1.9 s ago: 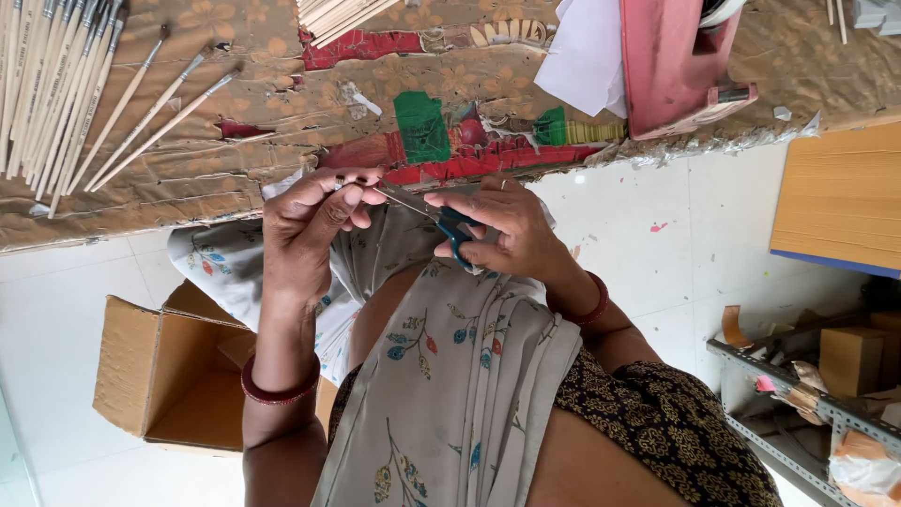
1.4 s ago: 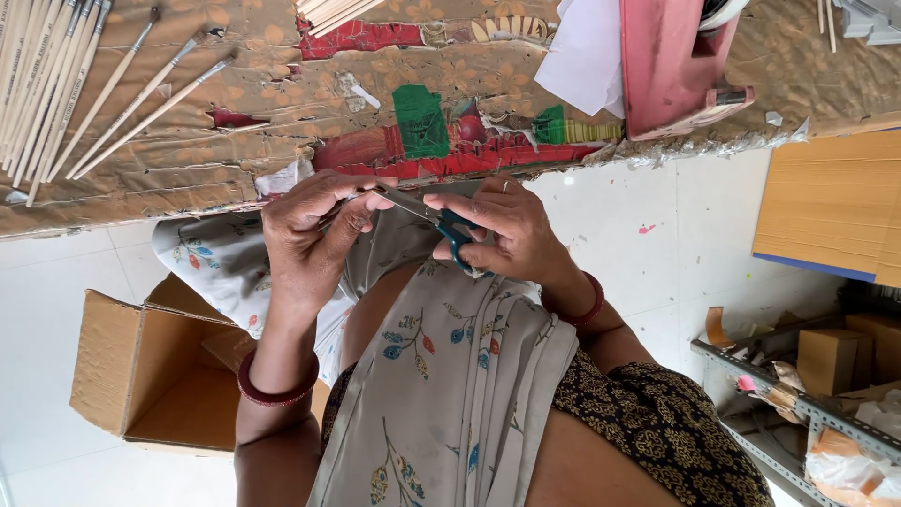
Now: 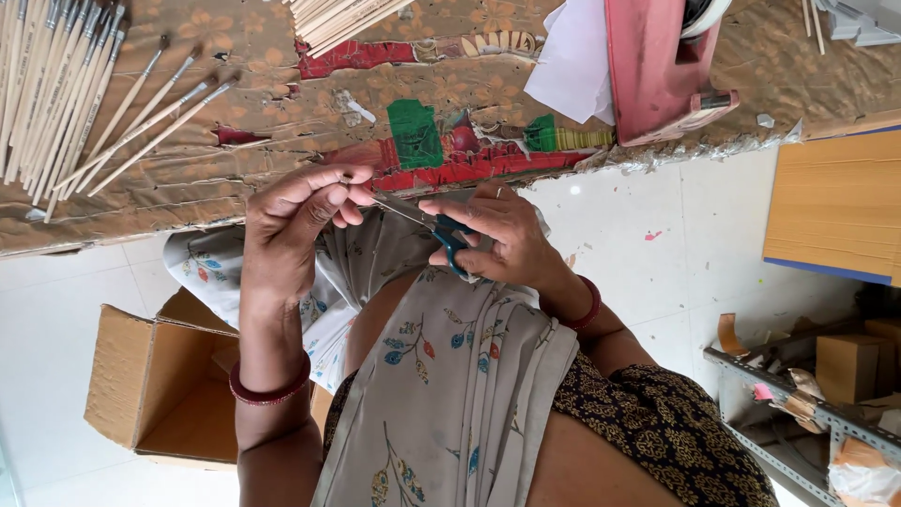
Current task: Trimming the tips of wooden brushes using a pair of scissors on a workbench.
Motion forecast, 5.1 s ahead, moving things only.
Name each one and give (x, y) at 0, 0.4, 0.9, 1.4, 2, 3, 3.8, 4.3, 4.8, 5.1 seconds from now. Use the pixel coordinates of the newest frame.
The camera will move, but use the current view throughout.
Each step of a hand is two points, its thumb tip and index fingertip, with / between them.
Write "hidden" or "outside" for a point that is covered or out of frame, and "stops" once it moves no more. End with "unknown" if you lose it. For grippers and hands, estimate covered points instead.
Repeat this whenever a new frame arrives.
teal-handled scissors: (434, 224) (430, 225) (427, 226) (439, 229) (428, 233) (512, 104) (511, 108) (511, 117) (509, 117) (492, 156)
thin wooden paintbrush: (336, 192) (327, 210) (324, 224) (325, 217) (322, 227) hidden hidden hidden hidden hidden
thin wooden paintbrush: hidden hidden hidden hidden hidden hidden (366, 33) (318, 103) (323, 153) (328, 211)
thin wooden paintbrush: hidden hidden hidden hidden hidden hidden (352, 31) (305, 100) (312, 150) (319, 210)
left hand: (339, 192)/(354, 172) (355, 200)/(363, 187) (366, 211)/(366, 194) (348, 204)/(361, 183) (366, 217)/(363, 203) (410, 22)/(409, 6) (391, 7)/outside (307, 46)/(323, 10) (320, 120)/(319, 87) (320, 186)/(327, 166)
right hand: (439, 263)/(427, 200) (438, 258)/(424, 200) (437, 257)/(421, 202) (439, 267)/(433, 211) (443, 261)/(422, 210) (491, 136)/(496, 98) (489, 144)/(496, 105) (490, 149)/(497, 108) (490, 153)/(497, 111) (474, 197)/(475, 144)

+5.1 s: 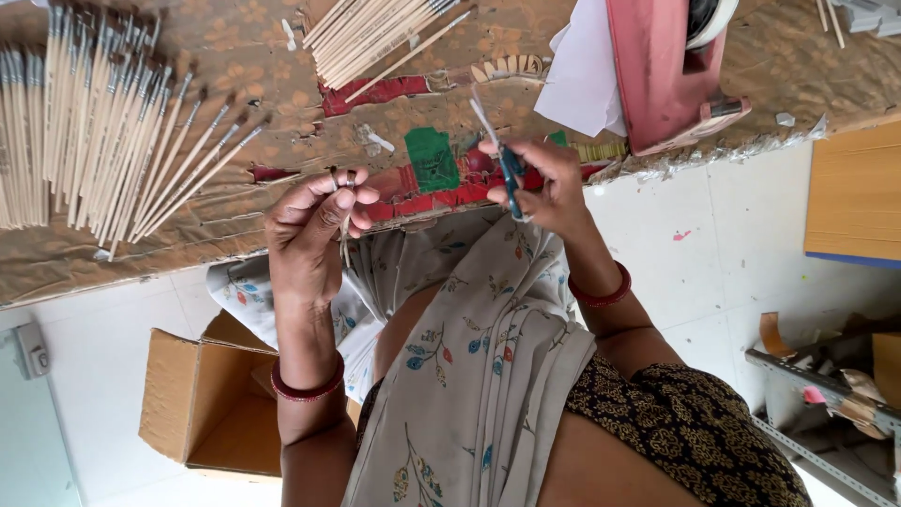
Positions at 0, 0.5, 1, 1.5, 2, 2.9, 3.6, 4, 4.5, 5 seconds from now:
teal-handled scissors: (503, 155) (432, 227) (430, 223) (432, 223) (446, 219) (425, 233) (425, 231) (464, 201) (539, 108) (530, 115)
thin wooden paintbrush: (348, 214) (343, 209) (337, 212) (329, 219) (199, 198) (150, 160) (150, 160) (150, 160) hidden hidden
thin wooden paintbrush: (341, 214) (336, 211) (337, 212) (329, 232) (216, 202) (318, 232) (306, 249) (224, 206) hidden hidden
left hand: (341, 192)/(347, 173) (347, 208)/(355, 191) (359, 209)/(361, 193) (367, 215)/(367, 201) (254, 137)/(250, 115) (351, 221)/(354, 200) (361, 227)/(355, 212) (266, 154)/(280, 157) (413, 41)/(412, 23) (399, 15)/outside
right hand: (487, 196)/(486, 145) (447, 257)/(424, 208) (438, 255)/(420, 204) (446, 253)/(426, 204) (452, 252)/(443, 200) (445, 261)/(416, 214) (435, 256)/(416, 207) (460, 239)/(460, 179) (522, 139)/(518, 106) (513, 151)/(511, 110)

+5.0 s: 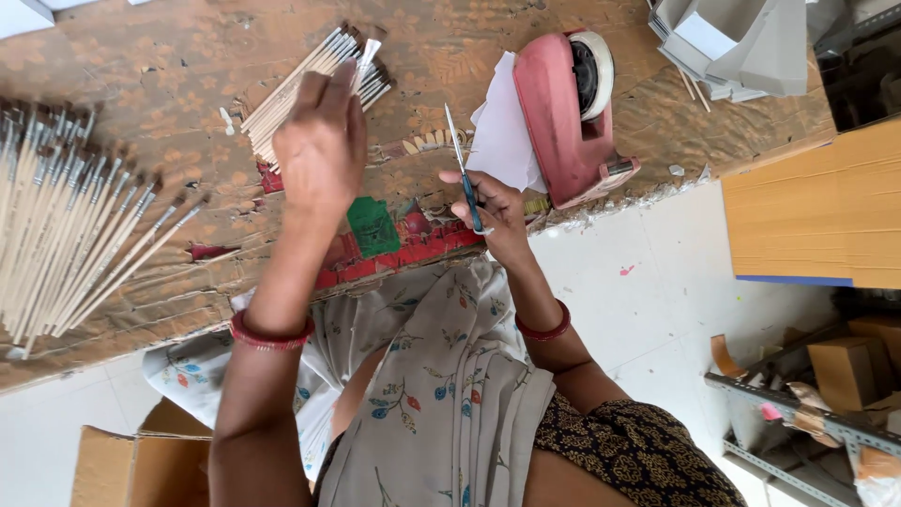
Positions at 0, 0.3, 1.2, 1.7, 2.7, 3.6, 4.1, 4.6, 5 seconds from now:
teal-handled scissors: (465, 176) (455, 175) (433, 217) (377, 287) (372, 281) (381, 282) (375, 284) (371, 281) (374, 276)
thin wooden paintbrush: (342, 101) (295, 154) (292, 271) (292, 279) (282, 291) hidden hidden hidden hidden
thin wooden paintbrush: (338, 101) (290, 156) (285, 279) (279, 280) (272, 303) (281, 275) (278, 282) stops
left hand: (343, 104)/(340, 69) (284, 133)/(279, 101) (294, 256)/(309, 242) (293, 275)/(303, 260) (305, 278)/(309, 266) (283, 275)/(289, 253) (297, 274)/(303, 258) (305, 277)/(309, 261) (304, 277)/(308, 259)
right hand: (455, 207)/(448, 173) (445, 204)/(440, 173) (425, 251)/(420, 208) (388, 314)/(365, 267) (392, 302)/(363, 264) (398, 306)/(370, 263) (393, 306)/(362, 264) (398, 301)/(360, 261) (389, 302)/(367, 259)

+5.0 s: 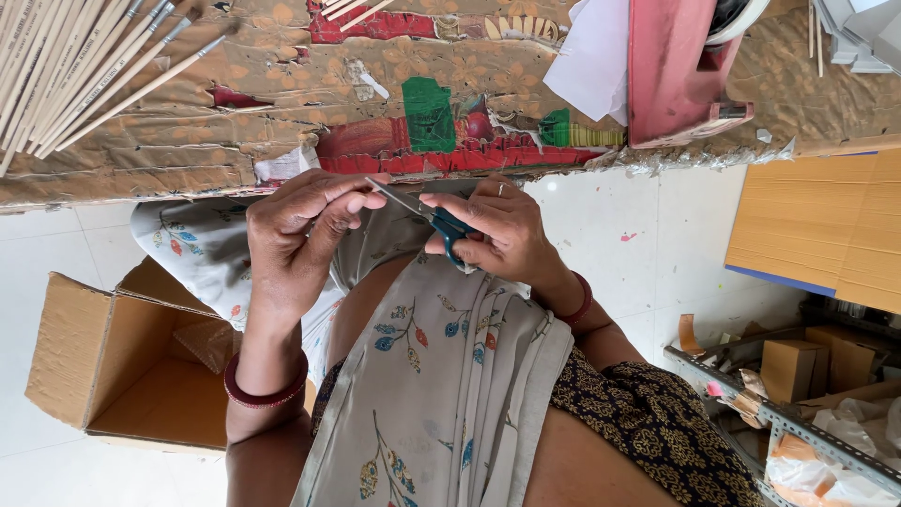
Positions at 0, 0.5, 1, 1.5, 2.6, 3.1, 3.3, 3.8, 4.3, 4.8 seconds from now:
teal-handled scissors: (434, 215) (470, 192) (541, 109) (536, 115) (530, 157) (430, 220) (427, 225) (425, 230) (426, 226) (437, 228)
thin wooden paintbrush: (329, 206) (238, 178) hidden hidden hidden hidden hidden hidden hidden hidden
thin wooden paintbrush: hidden hidden hidden (392, 0) (335, 203) (337, 219) (342, 208) (338, 208) (339, 210) (347, 205)
thin wooden paintbrush: hidden hidden hidden outside (326, 199) (324, 230) (326, 221) (319, 207) (325, 221) (326, 212)
left hand: (361, 200)/(370, 179) (295, 120)/(303, 110) outside outside (333, 178)/(336, 161) (329, 197)/(337, 184) (344, 201)/(360, 182) (347, 198)/(357, 182) (359, 207)/(367, 189) (357, 205)/(374, 185)
right hand: (441, 247)/(432, 195) (465, 227)/(469, 166) (514, 142)/(529, 99) (513, 153)/(527, 105) (504, 194)/(521, 138) (438, 257)/(430, 198) (441, 256)/(425, 204) (437, 258)/(422, 207) (436, 256)/(421, 204) (439, 265)/(434, 208)

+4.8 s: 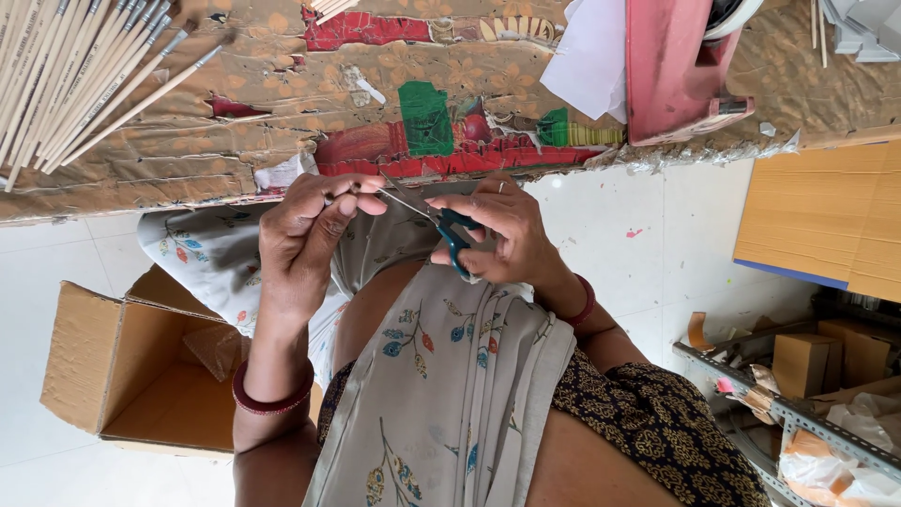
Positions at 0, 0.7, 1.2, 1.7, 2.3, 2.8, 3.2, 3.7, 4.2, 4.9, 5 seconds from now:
teal-handled scissors: (438, 221) (425, 224) (431, 216) (454, 206) (426, 225) (417, 221) (420, 220) (423, 220) (532, 112) (527, 97) (528, 98)
thin wooden paintbrush: (345, 197) (327, 212) (292, 222) (112, 73) stops
thin wooden paintbrush: (325, 206) (316, 228) (306, 229) (216, 143) (317, 191) (308, 204) (309, 214) (310, 220) hidden hidden hidden
left hand: (356, 198)/(372, 178) (362, 204)/(367, 186) (360, 198)/(361, 183) (258, 98)/(240, 44) (325, 193)/(331, 170) (337, 198)/(340, 178) (352, 205)/(349, 184) (353, 206)/(351, 189) (280, 28)/(275, 1) outside outside
right hand: (440, 258)/(434, 201) (442, 257)/(422, 201) (434, 254)/(430, 194) (454, 242)/(454, 189) (432, 255)/(419, 201) (433, 252)/(415, 195) (429, 257)/(414, 198) (436, 249)/(423, 199) (509, 155)/(525, 95) (502, 139)/(522, 88) (507, 140)/(523, 88)

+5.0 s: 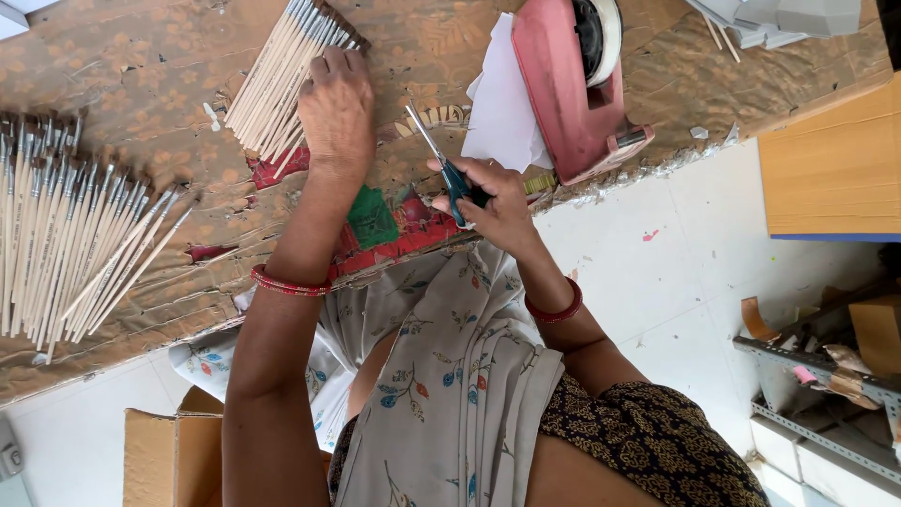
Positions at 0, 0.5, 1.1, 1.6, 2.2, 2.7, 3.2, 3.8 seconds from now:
teal-handled scissors: (445, 166) (444, 162) (448, 168) (475, 171) (466, 176) (468, 170) (471, 172) (460, 172)
pair of wooden paintbrushes: (315, 118) (305, 110) (291, 159) (300, 215) (288, 226) (282, 236) (274, 247) (318, 298)
left hand: (339, 84)/(338, 66) (319, 80)/(331, 57) (259, 137)/(259, 115) (252, 198)/(254, 186) (249, 216)/(247, 207) (274, 224)/(278, 219) (257, 237)/(270, 237) (304, 283)/(308, 267)
right hand: (441, 204)/(437, 161) (444, 199)/(439, 159) (438, 205)/(440, 165) (482, 216)/(481, 172) (476, 223)/(472, 179) (479, 218)/(474, 172) (480, 217)/(476, 174) (472, 217)/(468, 170)

